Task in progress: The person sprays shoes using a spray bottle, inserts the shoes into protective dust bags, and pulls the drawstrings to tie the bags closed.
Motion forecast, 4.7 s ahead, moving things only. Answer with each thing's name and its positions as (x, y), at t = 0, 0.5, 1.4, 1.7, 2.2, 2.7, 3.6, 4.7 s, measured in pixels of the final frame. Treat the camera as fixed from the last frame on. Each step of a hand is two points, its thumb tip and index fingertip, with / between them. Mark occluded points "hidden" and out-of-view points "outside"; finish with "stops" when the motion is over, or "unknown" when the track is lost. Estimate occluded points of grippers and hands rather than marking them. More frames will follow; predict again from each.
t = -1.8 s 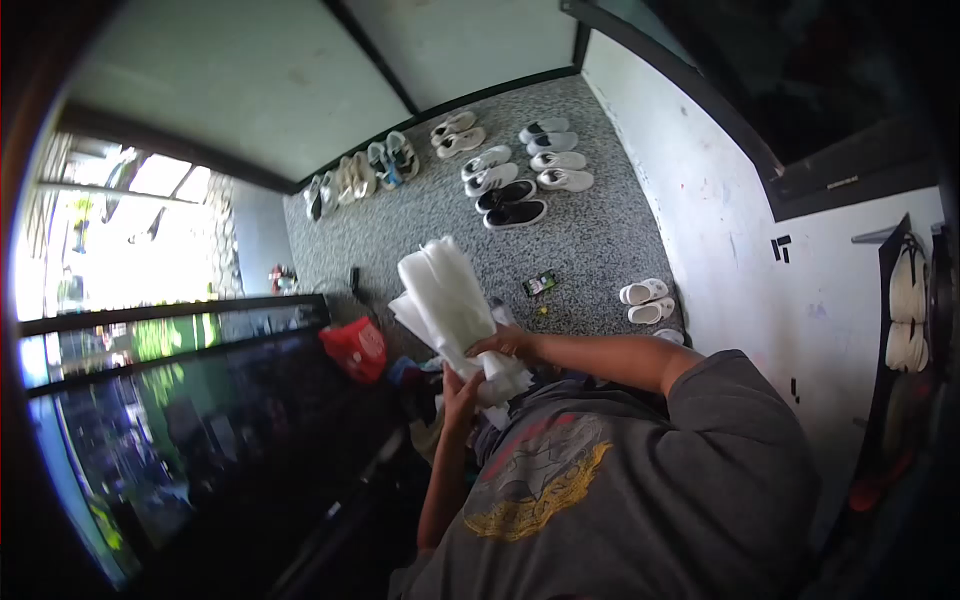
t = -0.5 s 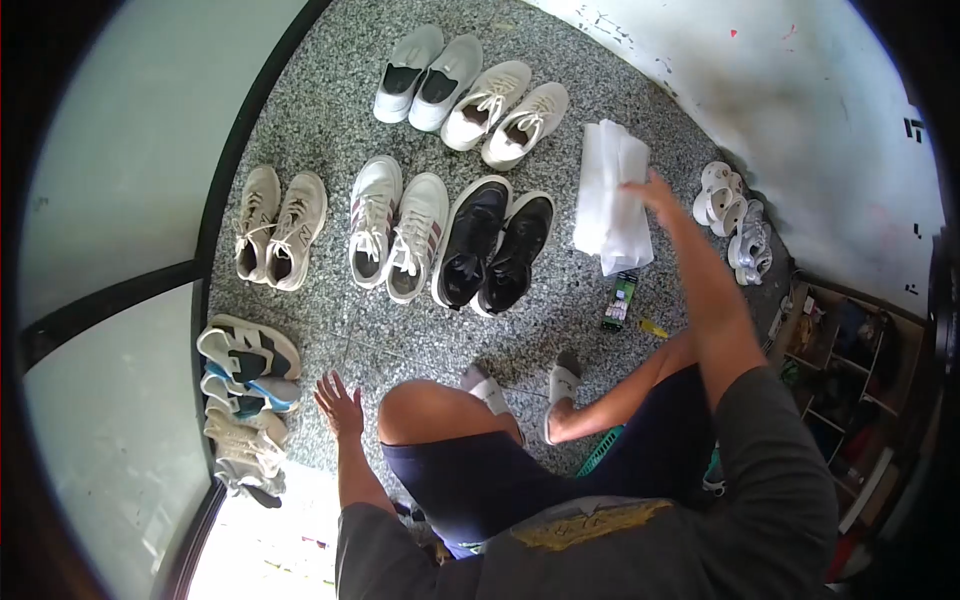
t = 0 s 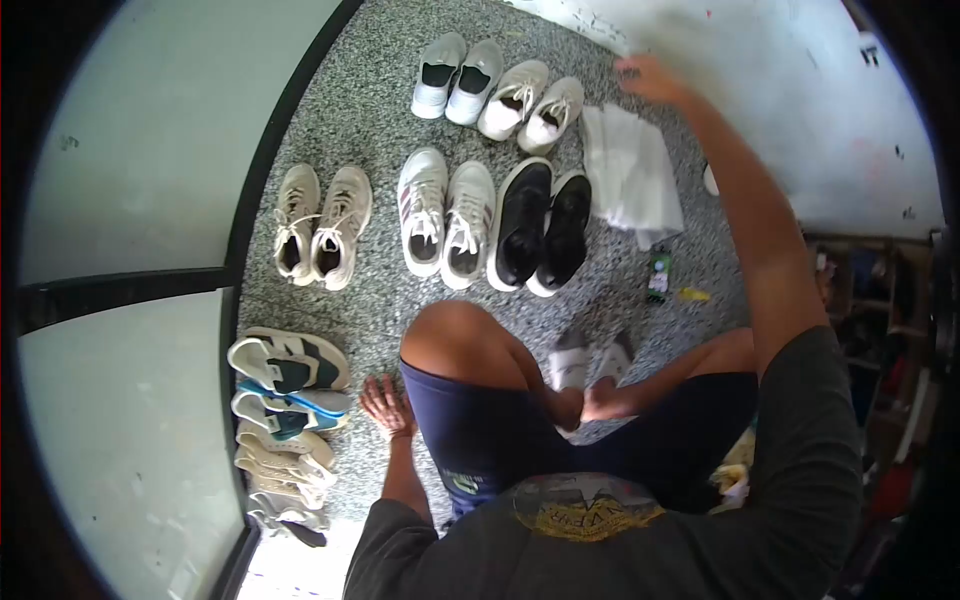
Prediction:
small yellow spray bottle: (693, 294) hidden hidden hidden hidden (696, 295) (699, 260) hidden
left hand: (404, 391)/(382, 376) (411, 390)/(395, 371) (414, 412)/(397, 385) (450, 418)/(384, 398) (419, 374)/(381, 351) (416, 366)/(383, 351) (411, 378)/(382, 359) (407, 354)/(385, 336)
right hand: (621, 83)/(616, 63) (658, 159)/(660, 146) (550, 217)/(550, 201) (437, 344)/(432, 325) (764, 347)/(766, 343) (683, 284)/(697, 288) (723, 215)/(685, 250) (553, 106)/(561, 132)

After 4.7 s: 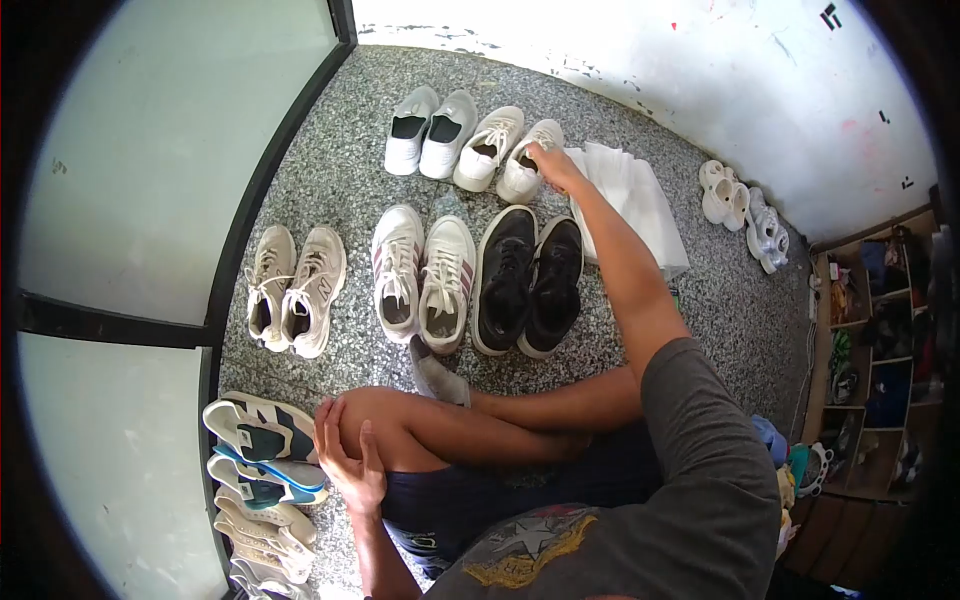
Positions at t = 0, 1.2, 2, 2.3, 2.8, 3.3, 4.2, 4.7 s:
small yellow spray bottle: hidden hidden hidden hidden hidden hidden (406, 322) (461, 306)
left hand: (365, 424)/(341, 403) (360, 428)/(339, 406) (355, 427)/(336, 404) (353, 427)/(335, 402) (348, 426)/(333, 401) (349, 428)/(334, 403) (349, 438)/(336, 418) (348, 444)/(336, 421)
right hand: (526, 144)/(540, 173) (539, 122)/(545, 148) (474, 139)/(502, 150) (431, 121)/(463, 136) (406, 116)/(434, 126) (414, 125)/(438, 141) (387, 334)/(432, 323) (440, 313)/(478, 321)

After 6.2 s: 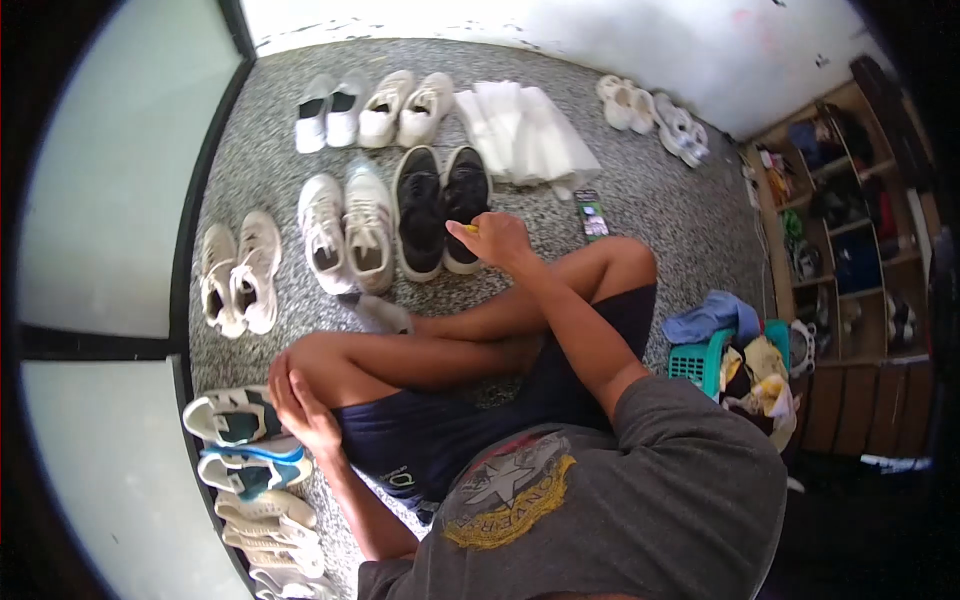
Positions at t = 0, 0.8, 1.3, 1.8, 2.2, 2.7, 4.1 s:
small yellow spray bottle: (471, 228) (488, 206) (465, 229) hidden hidden hidden (653, 186)
left hand: (293, 375)/(286, 356) (296, 366)/(291, 350) (294, 364)/(289, 351) (292, 374)/(277, 358) (286, 375)/(270, 358) (287, 372)/(273, 355) (316, 358)/(299, 349)
right hand: (453, 226)/(480, 236) (475, 200)/(491, 215) (448, 225)/(470, 235) (262, 283)/(309, 281) (202, 312)/(239, 299) (211, 266)/(247, 269) (639, 181)/(641, 192)

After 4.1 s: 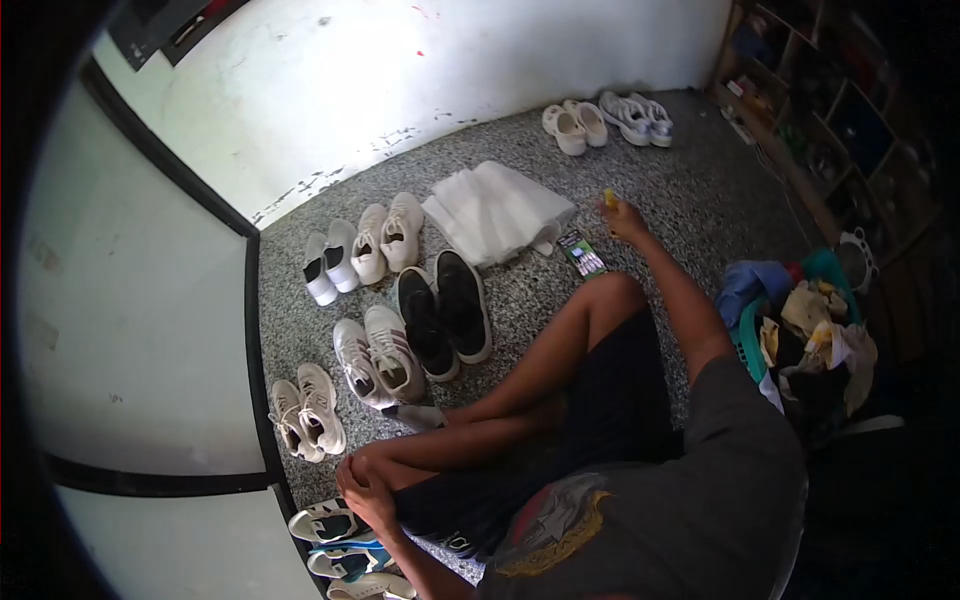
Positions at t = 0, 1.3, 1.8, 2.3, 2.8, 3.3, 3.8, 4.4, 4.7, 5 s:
stack of white dust bags: (495, 213) (495, 213) (495, 213) (483, 202) (518, 172) stops
small yellow spray bottle: (612, 202) hidden (642, 241) stops
single white dust bag: hidden (521, 171) (467, 355) (472, 409) (457, 433) (459, 459) (414, 473) stops
left hand: (363, 464)/(350, 460) (472, 395)/(468, 398) (455, 404)/(455, 394) (459, 438)/(457, 429) (437, 464)/(429, 447) (439, 474)/(426, 453) (355, 511)/(331, 504) (407, 508)/(373, 501) (451, 485)/(426, 480) (471, 456)/(447, 451)
right hand: (594, 206)/(605, 214) (546, 144)/(545, 149) (470, 363)/(470, 365) (485, 246)/(481, 229) (470, 318)/(471, 310) (497, 398)/(489, 398) (783, 576)/(768, 564) (445, 415)/(432, 400) (453, 427)/(446, 412) (457, 402)/(450, 387)

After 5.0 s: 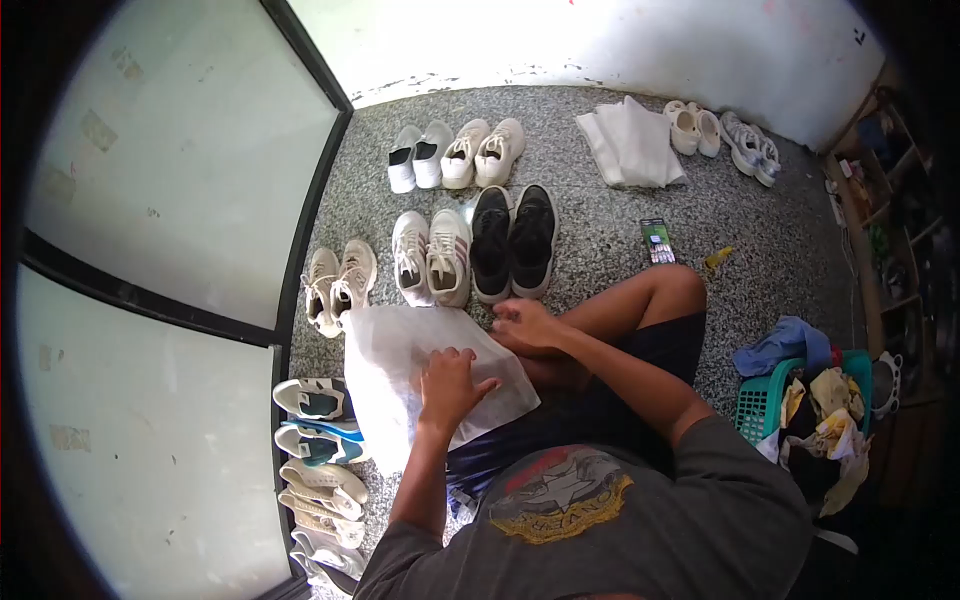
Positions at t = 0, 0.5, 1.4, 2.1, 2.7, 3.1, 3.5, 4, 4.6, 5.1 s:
single white dust bag: (427, 375) (469, 350) (493, 297) (489, 301) (493, 298) (492, 296) (493, 294) (497, 298) (517, 288) (489, 288)
left hand: (493, 379)/(472, 366) (521, 324)/(505, 306) (518, 297)/(522, 301) (518, 307)/(522, 313) (514, 301)/(522, 310) (523, 307)/(524, 317) (529, 309)/(534, 317) (533, 312)/(538, 323) (474, 317)/(479, 316) (463, 322)/(466, 308)
right hand: (498, 324)/(496, 308) (530, 268)/(522, 244) (528, 320)/(528, 309) (525, 307)/(531, 308) (535, 317)/(532, 316) (539, 319)/(537, 318) (546, 303)/(542, 308) (547, 303)/(544, 311) (592, 292)/(594, 280) (487, 193)/(494, 181)

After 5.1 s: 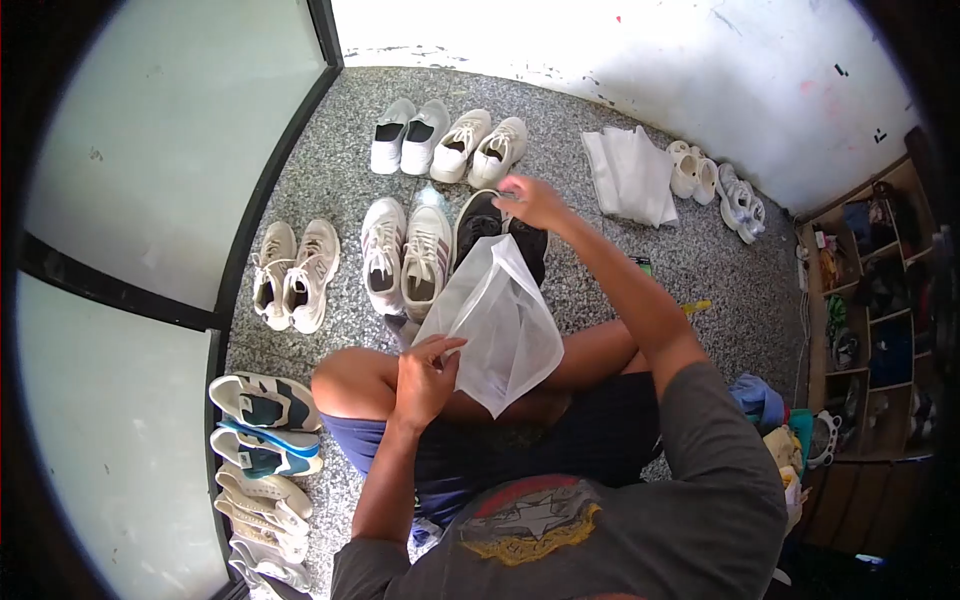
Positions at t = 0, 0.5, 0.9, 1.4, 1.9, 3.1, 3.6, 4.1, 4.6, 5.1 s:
small yellow spray bottle: (698, 307) (698, 307) (698, 307) (698, 307) (698, 307) hidden (679, 217) (675, 217) stops
single white dust bag: (492, 322) (471, 304) (477, 308) (428, 303) (401, 304) (427, 285) (417, 295) (403, 286) stops
pair of white lace-up sneakers: (478, 148) (476, 146) (528, 162) (540, 206) (592, 193) (551, 162) stops
left hand: (457, 357)/(462, 341) (451, 334)/(455, 319) (449, 339)/(452, 321) (378, 347)/(380, 330) (306, 344)/(307, 317) (474, 336)/(476, 323) (474, 336)/(470, 327) (464, 317)/(461, 312) (462, 312)/(462, 306) (422, 311)/(436, 299)
right hand: (495, 203)/(504, 190) (451, 172)/(464, 157) (526, 161)/(536, 152) (550, 255)/(549, 226) (614, 278)/(626, 244) (717, 264)/(733, 261) (672, 215)/(666, 225) (553, 146)/(575, 173) (595, 148)/(609, 168) (653, 210)/(664, 216)

